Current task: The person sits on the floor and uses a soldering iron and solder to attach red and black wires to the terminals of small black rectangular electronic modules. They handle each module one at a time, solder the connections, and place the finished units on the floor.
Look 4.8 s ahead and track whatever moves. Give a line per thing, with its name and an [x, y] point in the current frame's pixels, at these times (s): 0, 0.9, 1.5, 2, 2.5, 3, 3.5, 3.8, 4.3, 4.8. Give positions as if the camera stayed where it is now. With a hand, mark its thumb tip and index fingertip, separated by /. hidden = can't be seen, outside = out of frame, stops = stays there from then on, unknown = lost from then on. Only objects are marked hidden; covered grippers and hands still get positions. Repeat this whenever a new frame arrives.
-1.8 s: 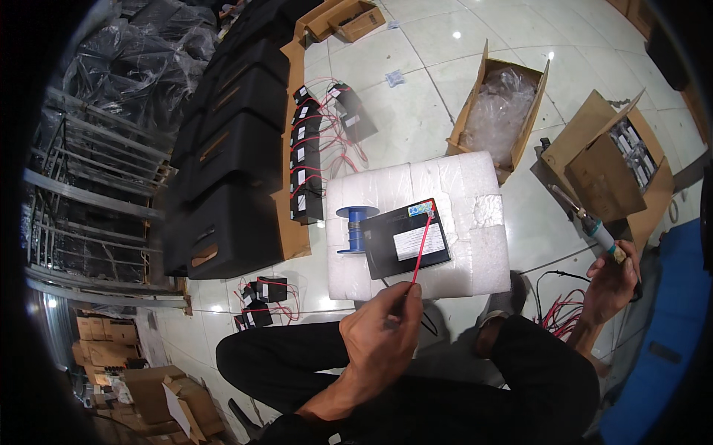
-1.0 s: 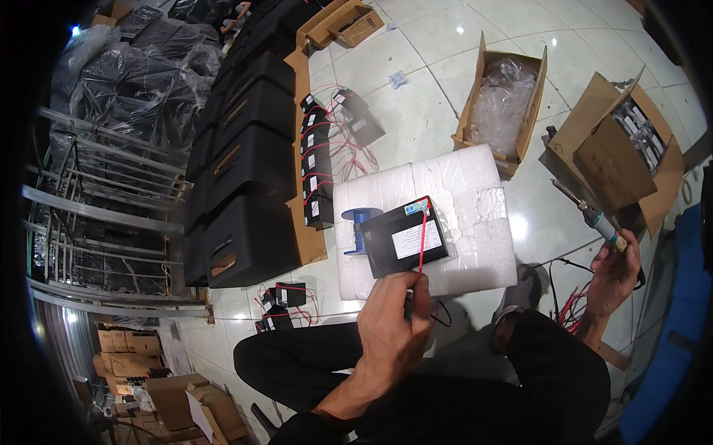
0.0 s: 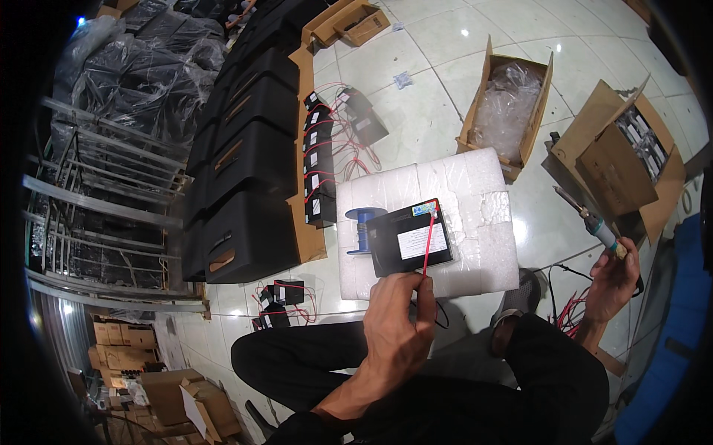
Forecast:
black battery with red and black wires: [409, 238] [407, 236] [405, 235] [400, 204] [409, 194] [408, 232] [421, 239] stops
blue solder spool: [363, 230] [363, 230] [363, 230] [363, 230] [363, 230] [363, 230] [363, 230] [363, 230] [387, 216] [350, 221]
soldering iron: hidden [599, 231] [593, 234] [588, 237] [584, 240] [595, 236] [606, 230] [638, 212] [645, 190] [573, 213]
left hand: [426, 286]/[421, 282] [428, 291]/[422, 286] [450, 262]/[347, 240] [425, 215]/[343, 188] [435, 203]/[347, 177] [442, 255]/[361, 234] [400, 323]/[372, 289] [296, 275]/[300, 267] [392, 213]/[388, 234] [351, 218]/[362, 203]

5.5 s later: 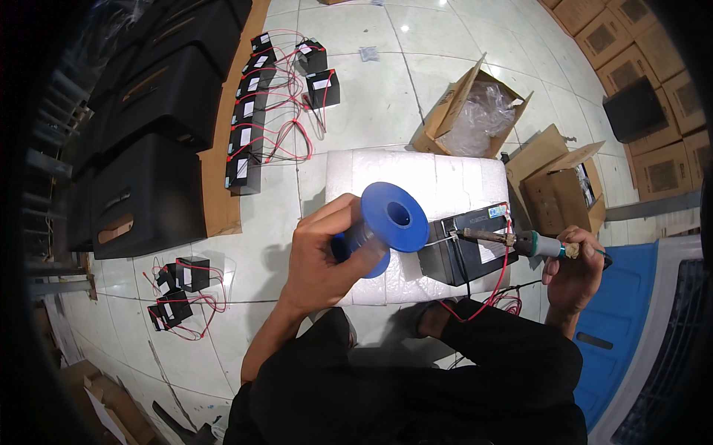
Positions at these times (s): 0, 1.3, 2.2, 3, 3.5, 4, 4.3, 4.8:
blue solder spool: [379, 227] [385, 236] [365, 233] [391, 238] [391, 239] [382, 236] stops
left hand: [381, 243]/[379, 226] [388, 252]/[385, 233] [367, 259]/[365, 222] [393, 264]/[394, 224] [392, 266]/[396, 227] [383, 260]/[382, 220] [379, 259]/[377, 215] [380, 262]/[381, 221]

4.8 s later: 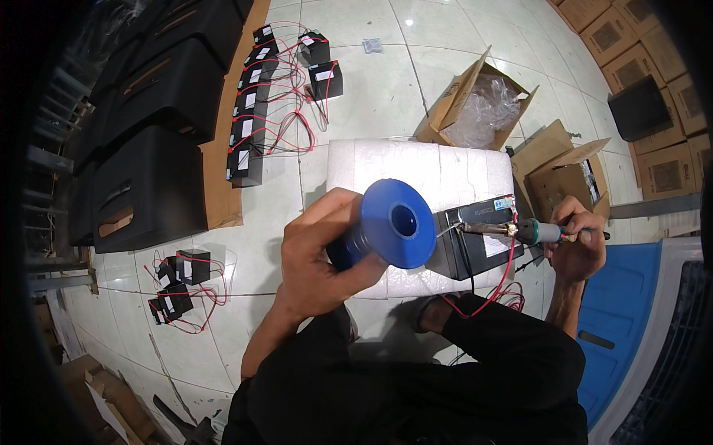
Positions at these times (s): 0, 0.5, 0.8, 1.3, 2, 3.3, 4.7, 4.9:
blue solder spool: [383, 229] [384, 229] [385, 228] [388, 230] [392, 228] [386, 225] [294, 229] [288, 228]
soldering iron: [539, 231] [538, 232] [538, 232] [539, 229] [540, 229] [540, 231] [574, 219] [565, 228]
left hand: [382, 255]/[383, 211] [382, 255]/[382, 212] [382, 255]/[383, 209] [385, 255]/[385, 212] [388, 254]/[390, 214] [382, 253]/[380, 206] [291, 226]/[292, 234] [288, 231]/[286, 237]
right hand: [589, 236]/[567, 229] [587, 235]/[567, 228] [588, 236]/[567, 228] [588, 224]/[562, 221] [588, 221]/[561, 219] [588, 223]/[562, 221] [596, 236]/[586, 221] [580, 238]/[571, 228]

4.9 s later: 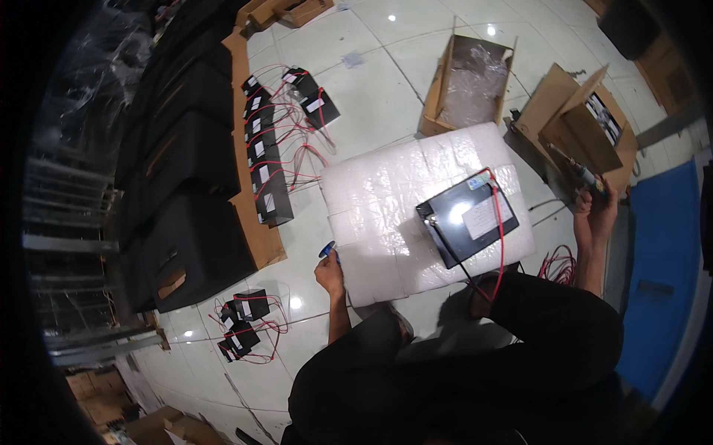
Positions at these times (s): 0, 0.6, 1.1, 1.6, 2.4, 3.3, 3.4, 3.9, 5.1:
black battery with red and black wires: [468, 218] [468, 218] [468, 218] [468, 218] [468, 218] [468, 218] [468, 218] [449, 217] [461, 214]
soldering iron: [588, 177] [662, 238] [619, 263] [592, 223] [607, 223] hidden hidden hidden hidden
left hand: [331, 253]/[332, 259] [308, 270]/[310, 275] [298, 270]/[298, 273] [285, 283]/[285, 286] [297, 283]/[296, 287] [320, 303]/[316, 304] [328, 301]/[323, 302] [386, 283]/[383, 282] [385, 286]/[383, 286]
right hand: [607, 183]/[595, 175] [668, 264]/[663, 253] [628, 274]/[620, 270] [601, 236]/[593, 233] [608, 225]/[607, 222] [613, 217]/[603, 214] [617, 205]/[604, 203] [454, 241]/[480, 228] [514, 231]/[511, 199]

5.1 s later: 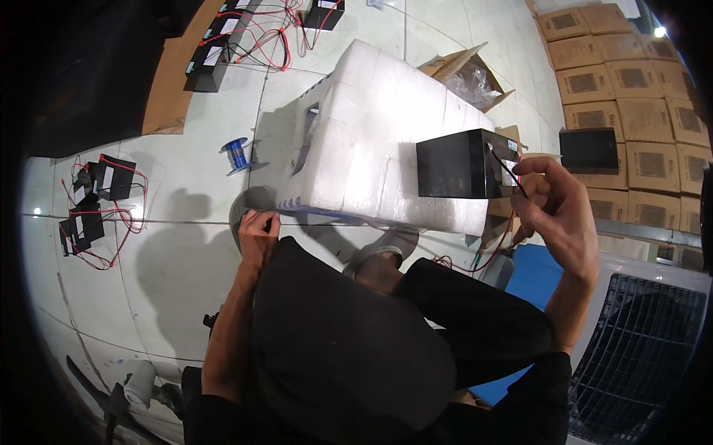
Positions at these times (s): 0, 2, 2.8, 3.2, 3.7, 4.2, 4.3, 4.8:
black battery with red and black wires: [466, 165] [473, 17] [344, 39] [278, 29] [252, 29] stops

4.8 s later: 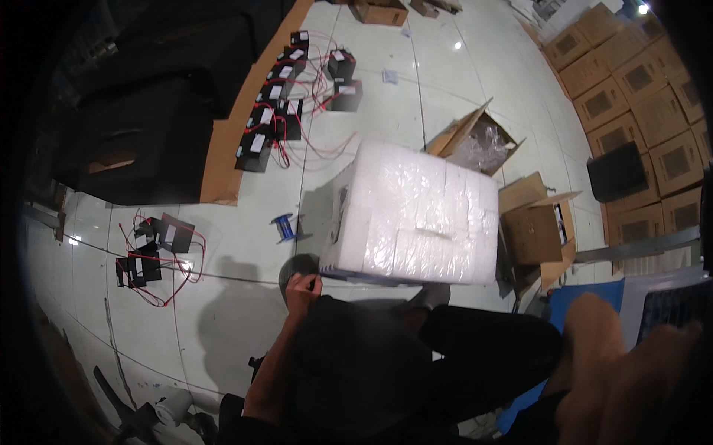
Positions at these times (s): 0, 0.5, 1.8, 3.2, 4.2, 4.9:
right hand: outside [608, 345]/[599, 331] [600, 341]/[579, 324] [605, 347]/[572, 329] [609, 349]/[567, 329] [620, 438]/[560, 432]

